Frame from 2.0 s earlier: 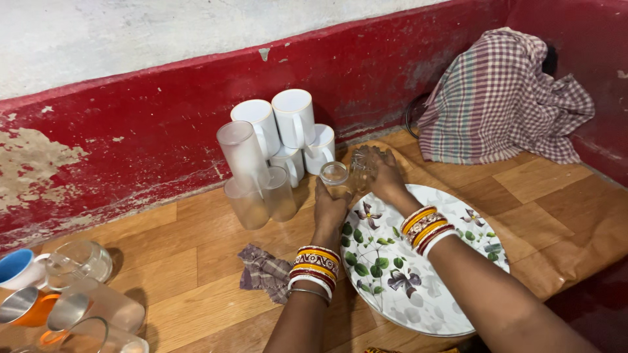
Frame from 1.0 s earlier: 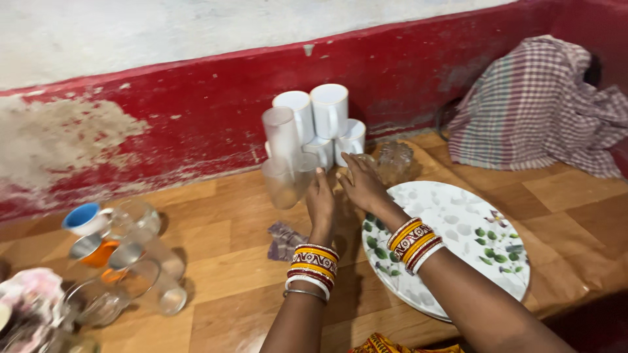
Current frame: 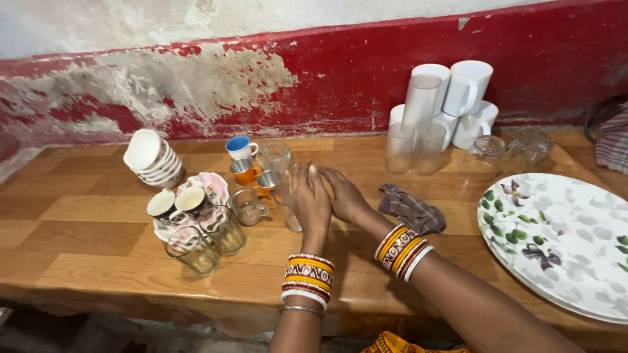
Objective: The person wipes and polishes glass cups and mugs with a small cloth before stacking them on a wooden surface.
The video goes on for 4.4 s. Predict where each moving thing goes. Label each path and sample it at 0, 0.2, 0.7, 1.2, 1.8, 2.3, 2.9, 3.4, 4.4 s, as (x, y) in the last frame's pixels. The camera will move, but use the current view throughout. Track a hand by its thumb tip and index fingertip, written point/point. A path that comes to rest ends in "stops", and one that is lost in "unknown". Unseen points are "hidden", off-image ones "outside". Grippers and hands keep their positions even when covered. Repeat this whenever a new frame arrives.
small purple checked cloth: (412, 209) (412, 209) (412, 209) (412, 209) (412, 209) (412, 209) (412, 209) (412, 209) (426, 208)
small clear drinking glass: (276, 157) (276, 157) (276, 157) (276, 157) (278, 150) (279, 154) (294, 126) (353, 137) (381, 168)
clear glass tumbler: (291, 209) (299, 208) (317, 204) (334, 201) (322, 192) stops
left hand: (313, 169)/(308, 163) (297, 180)/(287, 172) (322, 180)/(312, 171) (318, 151)/(316, 152) (257, 126)/(260, 133) (263, 129)/(268, 141) (276, 99)/(277, 101) (363, 124)/(345, 118) (372, 145)/(365, 159)
right hand: (323, 192)/(319, 167) (304, 205)/(301, 183) (323, 196)/(325, 195) (327, 179)/(325, 165) (292, 148)/(286, 139) (283, 154)/(284, 150) (296, 118)/(299, 113) (360, 120)/(362, 123) (403, 198)/(401, 183)

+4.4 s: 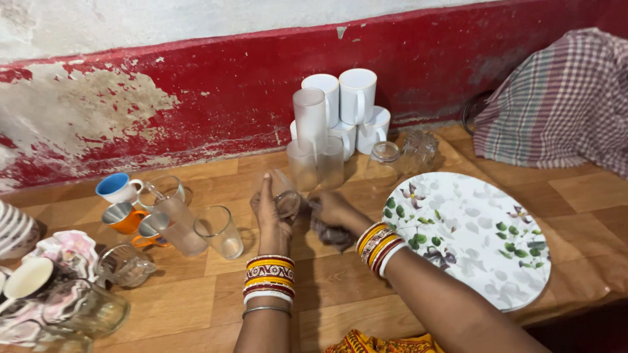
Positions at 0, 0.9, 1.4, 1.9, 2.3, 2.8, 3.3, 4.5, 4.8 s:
small purple checked cloth: (332, 231) (302, 206) (297, 190) (297, 194) (305, 187) (306, 195) (332, 198) (296, 227) (296, 217)
small clear drinking glass: (283, 195) (285, 198) (294, 191) (302, 192) (304, 187) (301, 189) (302, 196) (296, 212) (298, 208)
left hand: (266, 176)/(264, 189) (268, 179)/(291, 179) (266, 181)/(292, 171) (284, 171)/(310, 172) (284, 176)/(310, 175) (278, 178)/(306, 170) (315, 189)/(292, 181) (301, 227)/(305, 196) (303, 219)/(304, 193)
right hand: (310, 224)/(306, 207) (306, 180)/(301, 175) (306, 177)/(305, 163) (309, 182)/(305, 168) (313, 182)/(306, 167) (312, 178)/(308, 165) (330, 180)/(331, 169) (301, 251)/(293, 223) (306, 232)/(297, 217)

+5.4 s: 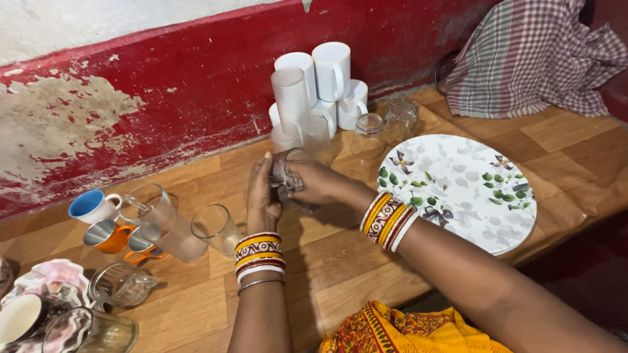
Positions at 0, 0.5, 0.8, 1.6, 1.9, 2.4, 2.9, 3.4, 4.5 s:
small purple checked cloth: (287, 175) (294, 174) (298, 157) (282, 164) (305, 168) (315, 162) (289, 169) (312, 163) (329, 153)
small clear drinking glass: (289, 169) (287, 168) (295, 177) (288, 181) (290, 172) (290, 171) (288, 174) (295, 157) (290, 167)
left hand: (268, 153)/(273, 155) (273, 152)/(283, 152) (270, 154)/(294, 158) (260, 156)/(283, 152) (262, 156)/(280, 162) (261, 170)/(284, 164) (261, 156)/(285, 150) (309, 170)/(289, 135) (280, 152)/(288, 157)
right hand: (287, 195)/(282, 171) (290, 187)/(283, 161) (288, 153)/(289, 148) (281, 178)/(276, 154) (300, 151)/(291, 153) (309, 155)/(307, 144) (297, 174)/(290, 156) (304, 155)/(296, 146) (327, 147)/(313, 140)

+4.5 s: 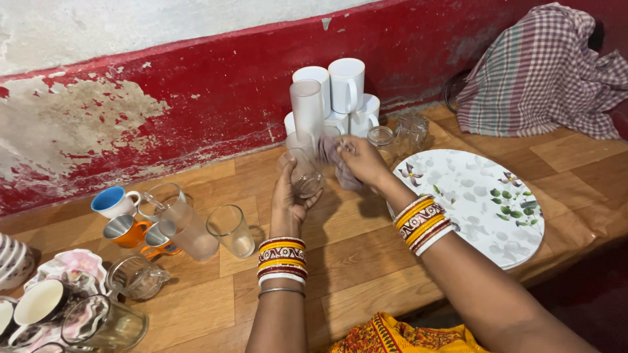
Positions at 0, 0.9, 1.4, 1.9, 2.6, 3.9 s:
small purple checked cloth: (339, 162) (305, 162) (317, 171) (324, 172) (305, 166) (299, 168)
left hand: (292, 159)/(299, 164) (287, 163)/(312, 158) (281, 174)/(304, 169) (285, 162)/(308, 161) (282, 156)/(306, 152) (281, 157)/(304, 149)
right hand: (338, 156)/(325, 148) (309, 174)/(305, 158) (313, 167)/(301, 153) (319, 164)/(312, 150) (312, 172)/(304, 155) (300, 161)/(291, 152)

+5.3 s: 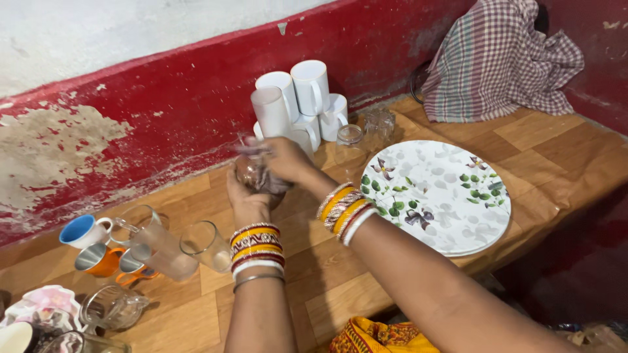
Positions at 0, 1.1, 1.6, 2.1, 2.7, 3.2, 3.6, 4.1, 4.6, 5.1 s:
small purple checked cloth: (261, 167) (257, 168) (271, 167) (296, 151) (308, 178) (306, 158) (259, 149) (272, 146) (264, 145) (255, 161)
small clear drinking glass: (253, 173) (270, 179) (266, 179) (269, 166) (291, 168) (277, 170) (275, 174) (276, 172) (279, 174) (282, 178)
left hand: (231, 162)/(254, 155) (250, 172)/(273, 161) (244, 178)/(257, 169) (282, 177)/(255, 153) (301, 191)/(292, 148) (287, 166)/(255, 156) (248, 167)/(276, 164) (253, 167)/(281, 164) (253, 165)/(279, 161) (257, 161)/(278, 160)
right hand: (264, 158)/(253, 148) (263, 175)/(252, 164) (283, 176)/(270, 160) (298, 149)/(291, 137) (300, 176)/(293, 175) (306, 155)/(288, 146) (275, 164)/(259, 150) (282, 148)/(258, 145) (265, 147)/(252, 144) (275, 154)/(250, 161)

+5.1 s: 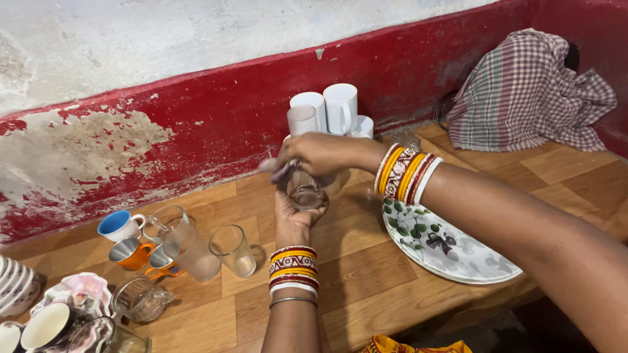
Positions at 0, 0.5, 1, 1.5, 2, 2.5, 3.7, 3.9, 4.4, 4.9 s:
small purple checked cloth: (283, 171) (279, 177) (298, 167) (306, 168) (315, 169) (321, 176) (301, 225) stops
small clear drinking glass: (303, 189) (300, 190) (297, 185) (282, 187) (282, 180) (286, 184) (320, 175) (338, 170) (362, 156) (356, 158)
left hand: (281, 171)/(301, 172) (275, 179)/(294, 170) (309, 184)/(275, 170) (259, 179)/(282, 176) (262, 182)/(283, 171) (262, 175)/(287, 174) (299, 168)/(315, 160) (314, 163)/(333, 158) (328, 154)/(336, 162) (332, 154)/(340, 164)
right hand: (302, 166)/(278, 170) (302, 177)/(279, 177) (308, 167)/(287, 164) (315, 169)/(293, 166) (315, 164)/(303, 159) (327, 171)/(311, 162) (336, 199)/(314, 152) (349, 193)/(326, 150) (367, 169)/(357, 140) (356, 167)/(347, 144)

